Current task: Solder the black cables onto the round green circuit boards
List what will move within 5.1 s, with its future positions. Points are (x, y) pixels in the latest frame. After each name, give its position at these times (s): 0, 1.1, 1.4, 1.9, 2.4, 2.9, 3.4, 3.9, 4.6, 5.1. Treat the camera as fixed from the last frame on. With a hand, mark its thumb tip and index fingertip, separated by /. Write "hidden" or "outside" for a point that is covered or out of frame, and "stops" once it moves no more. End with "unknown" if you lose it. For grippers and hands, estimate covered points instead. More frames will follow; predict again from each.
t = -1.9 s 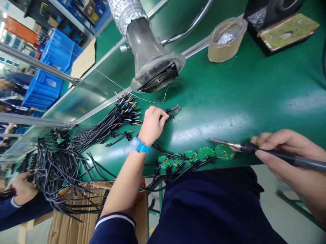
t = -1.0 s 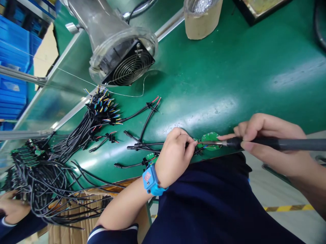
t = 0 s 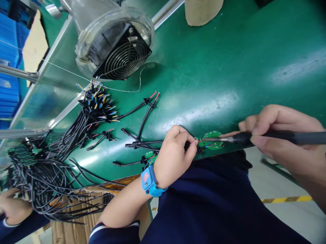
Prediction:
soldering iron: (273, 138) (271, 135) (271, 145) (269, 155) (273, 158) outside outside outside outside outside
black cable: (154, 142) (155, 143) (154, 143) (165, 142) stops
black cable: (144, 120) (144, 120) (144, 120) (143, 108) (144, 105) (174, 141) stops
left hand: (196, 142)/(197, 144) (197, 147)/(199, 151) (196, 146)/(199, 150) (150, 105)/(150, 104) (159, 100)/(159, 101) (218, 148)/(218, 147) stops
right hand: (251, 135)/(261, 138) (253, 132)/(266, 133) (258, 143)/(273, 140) (245, 150)/(258, 148) (241, 147)/(254, 144) (298, 155)/(319, 154) (286, 165)/(299, 164) (314, 165)/outside (317, 157)/outside (317, 162)/outside

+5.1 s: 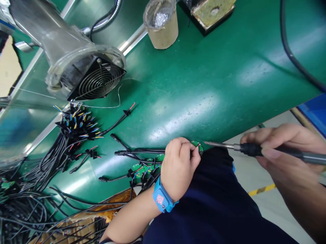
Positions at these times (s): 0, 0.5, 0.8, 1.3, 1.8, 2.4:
soldering iron: (273, 152) (263, 152) (261, 151) (262, 154) (264, 149) (270, 138)
right hand: (259, 151)/(267, 150) (246, 152)/(252, 149) (245, 152)/(250, 149) (246, 156)/(248, 154) (245, 150)/(250, 146) (265, 135)/(275, 134)

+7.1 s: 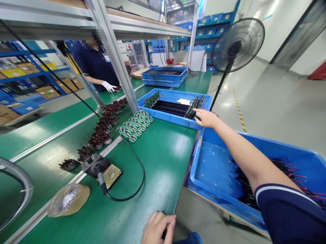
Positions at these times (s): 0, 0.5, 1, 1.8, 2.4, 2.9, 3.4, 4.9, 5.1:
stack of green circuit board panels: (135, 125) (135, 125) (134, 127) (137, 126) (137, 127) (135, 127) (141, 127) (171, 151) (171, 151)
strip of round green circuit boards: hidden hidden hidden hidden hidden hidden hidden (164, 173) (161, 193)
strip of round green circuit boards: hidden hidden hidden hidden hidden hidden hidden (175, 173) (176, 192)
left hand: (172, 220)/(176, 219) (174, 223)/(179, 222) (183, 222)/(184, 225) (188, 228)/(189, 225) (189, 229)/(190, 224) (191, 227)/(191, 223) (187, 224)/(188, 221) (164, 186)/(163, 178) (158, 220)/(157, 205)
right hand: (194, 120)/(192, 114) (185, 115)/(184, 110) (138, 132)/(134, 127) (138, 137)/(136, 130) (140, 138)/(136, 132) (137, 138)/(133, 132) (135, 135)/(133, 129) (176, 158)/(176, 153) (182, 169)/(181, 161)

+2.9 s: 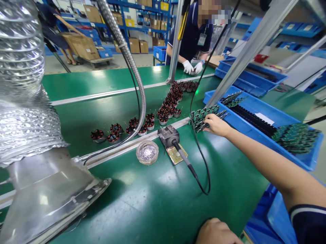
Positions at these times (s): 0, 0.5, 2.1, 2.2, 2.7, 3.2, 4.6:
stack of green circuit board panels: (206, 117) (210, 121) (240, 168) stops
strip of round green circuit boards: hidden hidden (237, 190) (244, 217) outside outside (85, 224)
strip of round green circuit boards: hidden hidden (250, 200) (262, 232) outside outside (92, 238)
left hand: outside outside (241, 202)/(234, 191) (239, 236)/(227, 214) outside outside outside/(86, 227)
right hand: (202, 129)/(200, 121) (201, 125)/(201, 118) (262, 183)/(256, 176) (282, 205)/(271, 191) outside outside (238, 159)/(243, 156)

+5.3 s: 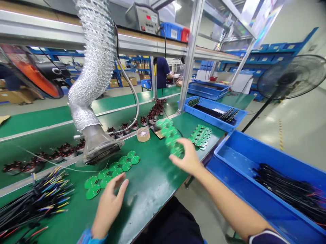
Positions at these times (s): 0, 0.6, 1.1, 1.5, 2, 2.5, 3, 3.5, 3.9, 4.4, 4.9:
strip of round green circuit boards: (167, 138) (125, 214) (97, 243) (118, 209) (117, 189) (111, 198) (111, 198) (111, 198) (111, 198) (121, 190) (121, 187)
strip of round green circuit boards: (175, 136) (140, 200) (132, 195) (116, 182) stops
strip of round green circuit boards: hidden hidden hidden hidden (198, 134) (190, 151) (131, 214) outside (121, 230) (133, 212) (134, 207)
strip of round green circuit boards: hidden hidden hidden hidden (205, 134) (195, 153) (150, 198) (135, 206) (132, 197) (132, 197) (130, 194)
left hand: (124, 180)/(123, 174) (119, 186)/(127, 195) (85, 230)/(102, 218) (118, 243)/(121, 226) (125, 215)/(120, 195) (147, 191)/(147, 182) (130, 195)/(138, 204) outside/(104, 243) outside (126, 236)/(101, 213) (127, 232)/(105, 203)
right hand: (173, 153)/(177, 142) (139, 184)/(137, 193) (117, 195)/(131, 193) (166, 145)/(168, 150) (195, 133)/(199, 132) (192, 157)/(198, 144) (145, 193)/(142, 202) (129, 216)/(143, 204) (151, 227)/(143, 218) (155, 206)/(149, 182) (151, 202)/(146, 178)

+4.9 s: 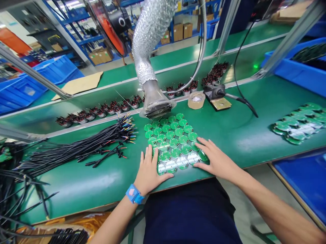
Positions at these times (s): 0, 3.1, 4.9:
panel of round green circuit boards: hidden (238, 137) (230, 115)
left hand: (172, 175)/(158, 149) (222, 150)/(220, 154) (229, 138)/(227, 143)
right hand: (196, 167)/(195, 145) (235, 135)/(230, 135) (250, 145)/(245, 137)

